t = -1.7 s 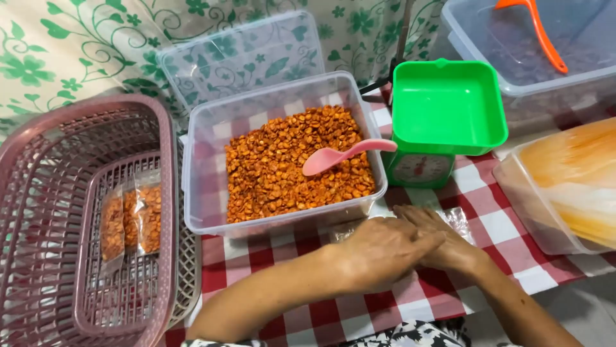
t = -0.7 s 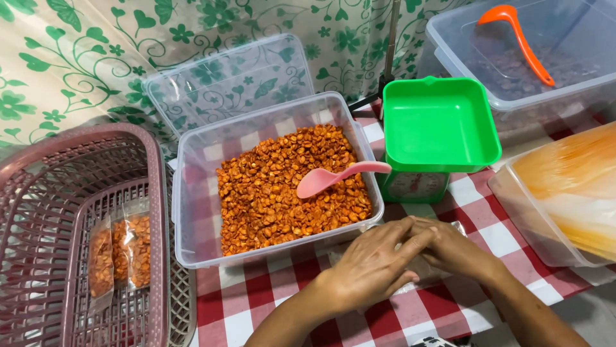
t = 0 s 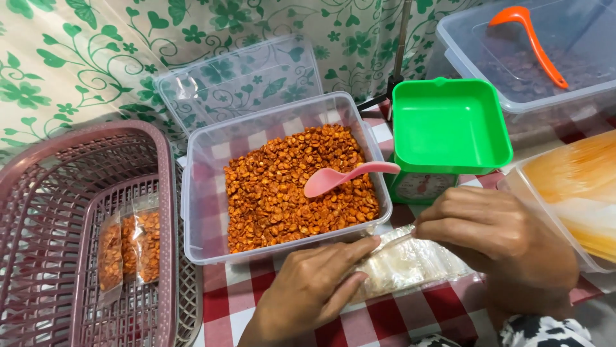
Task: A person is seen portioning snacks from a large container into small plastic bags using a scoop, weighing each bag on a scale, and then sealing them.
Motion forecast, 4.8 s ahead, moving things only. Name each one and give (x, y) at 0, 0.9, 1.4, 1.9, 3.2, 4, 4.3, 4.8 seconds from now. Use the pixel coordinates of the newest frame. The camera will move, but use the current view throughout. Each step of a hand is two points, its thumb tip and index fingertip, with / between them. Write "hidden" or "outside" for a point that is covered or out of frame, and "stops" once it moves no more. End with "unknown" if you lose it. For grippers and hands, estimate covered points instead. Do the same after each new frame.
small clear plastic bag: (397, 247) (372, 228) (347, 212) (354, 204) (307, 211) (295, 214) (301, 217) (312, 225)
left hand: (363, 274)/(374, 240) (347, 253)/(326, 204) (281, 230)/(265, 213) (355, 249)/(305, 217) (388, 247)/(374, 236) (365, 242)/(355, 211) (366, 238)/(346, 208) (373, 234)/(342, 221)
right hand: (429, 239)/(417, 231) (395, 212)/(382, 194) (427, 207)/(425, 179) (431, 194)/(431, 178) (376, 239)/(360, 212) (356, 254)/(347, 242) (358, 255)/(346, 242) (368, 250)/(364, 241)

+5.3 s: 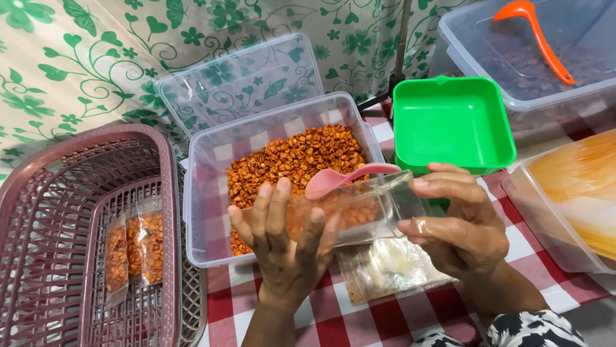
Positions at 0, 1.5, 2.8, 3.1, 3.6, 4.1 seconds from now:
small clear plastic bag: (332, 215) (294, 247) (316, 208) (312, 209) (279, 190) (278, 190)
left hand: (336, 212)/(317, 213) (354, 247)/(335, 277) (359, 239)/(340, 191) (357, 239)/(319, 181) (332, 204)/(292, 160) (332, 202)/(293, 156)
right hand: (413, 234)/(408, 226) (388, 259)/(371, 211) (354, 239)/(347, 203) (353, 242)/(346, 206) (351, 203)/(349, 181) (349, 201)/(346, 180)

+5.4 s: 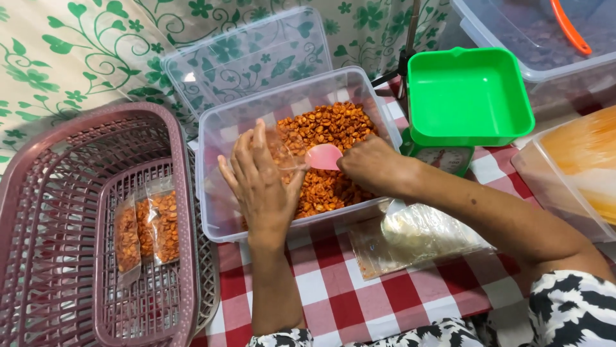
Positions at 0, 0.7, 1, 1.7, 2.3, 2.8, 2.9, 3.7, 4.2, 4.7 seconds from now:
pink plastic scoop: (335, 158) (291, 120) (266, 114) hidden hidden (313, 154) (319, 157) (359, 147) (368, 118) (327, 118)
small clear plastic bag: (275, 154) (269, 153) (269, 152) (269, 149) (272, 151) (275, 154) (275, 155) (280, 155) (283, 160) (288, 162)
left hand: (305, 166)/(259, 123) (307, 154)/(241, 119) (309, 154)/(243, 119) (306, 153)/(243, 118) (307, 155)/(245, 118) (311, 158)/(249, 121) (310, 161)/(251, 121) (313, 165)/(259, 119) (318, 169)/(268, 123) (323, 170)/(263, 124)
right hand: (358, 168)/(357, 171) (308, 111)/(309, 113) (274, 111)/(272, 109) (279, 134)/(286, 134) (307, 131)/(322, 135) (342, 134)/(329, 138) (353, 139)/(340, 141) (371, 136)/(366, 131) (391, 107)/(392, 108) (377, 117)/(373, 123)

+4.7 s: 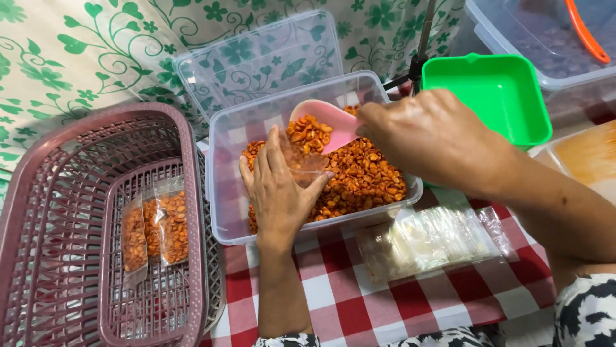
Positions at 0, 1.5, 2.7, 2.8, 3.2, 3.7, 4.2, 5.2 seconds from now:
pink plastic scoop: (339, 124) (282, 128) hidden hidden hidden hidden hidden hidden
right hand: (388, 124)/(385, 130) (305, 144)/(305, 144) (291, 152)/(310, 136) (294, 147)/(310, 136) stops

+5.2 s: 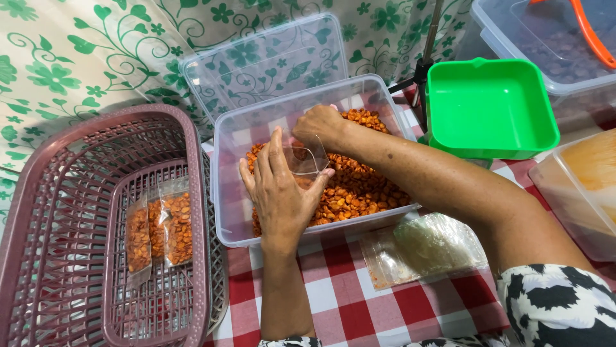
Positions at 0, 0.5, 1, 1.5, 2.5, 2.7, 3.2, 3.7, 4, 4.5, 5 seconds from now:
right hand: (297, 149)/(316, 140) (295, 151)/(315, 140) (293, 157)/(316, 140) (296, 151)/(315, 140) (295, 156)/(316, 141) (294, 157)/(316, 141) (293, 157)/(316, 140) (295, 158)/(317, 139) (296, 153)/(316, 140) (295, 161)/(316, 140) (294, 164)/(317, 139)

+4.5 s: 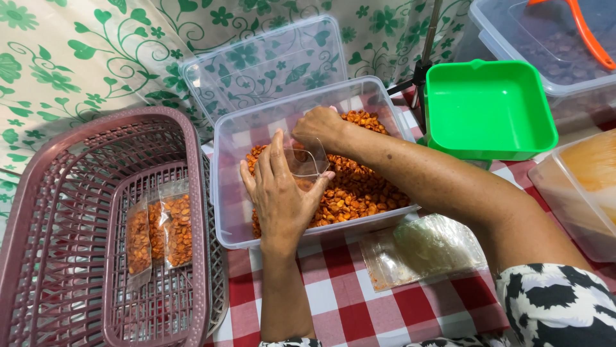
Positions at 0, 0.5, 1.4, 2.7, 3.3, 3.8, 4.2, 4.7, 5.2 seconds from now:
pink plastic scoop: hidden hidden hidden hidden hidden (347, 156) (360, 154) (368, 138) (367, 112)
right hand: (295, 163)/(316, 141) (294, 165)/(317, 141) (297, 164)/(317, 140) (318, 152)/(319, 138) (343, 133)/(345, 145) (365, 141)/(371, 149) (377, 144)/(375, 144) (391, 130)/(388, 134) (396, 109)/(396, 111)

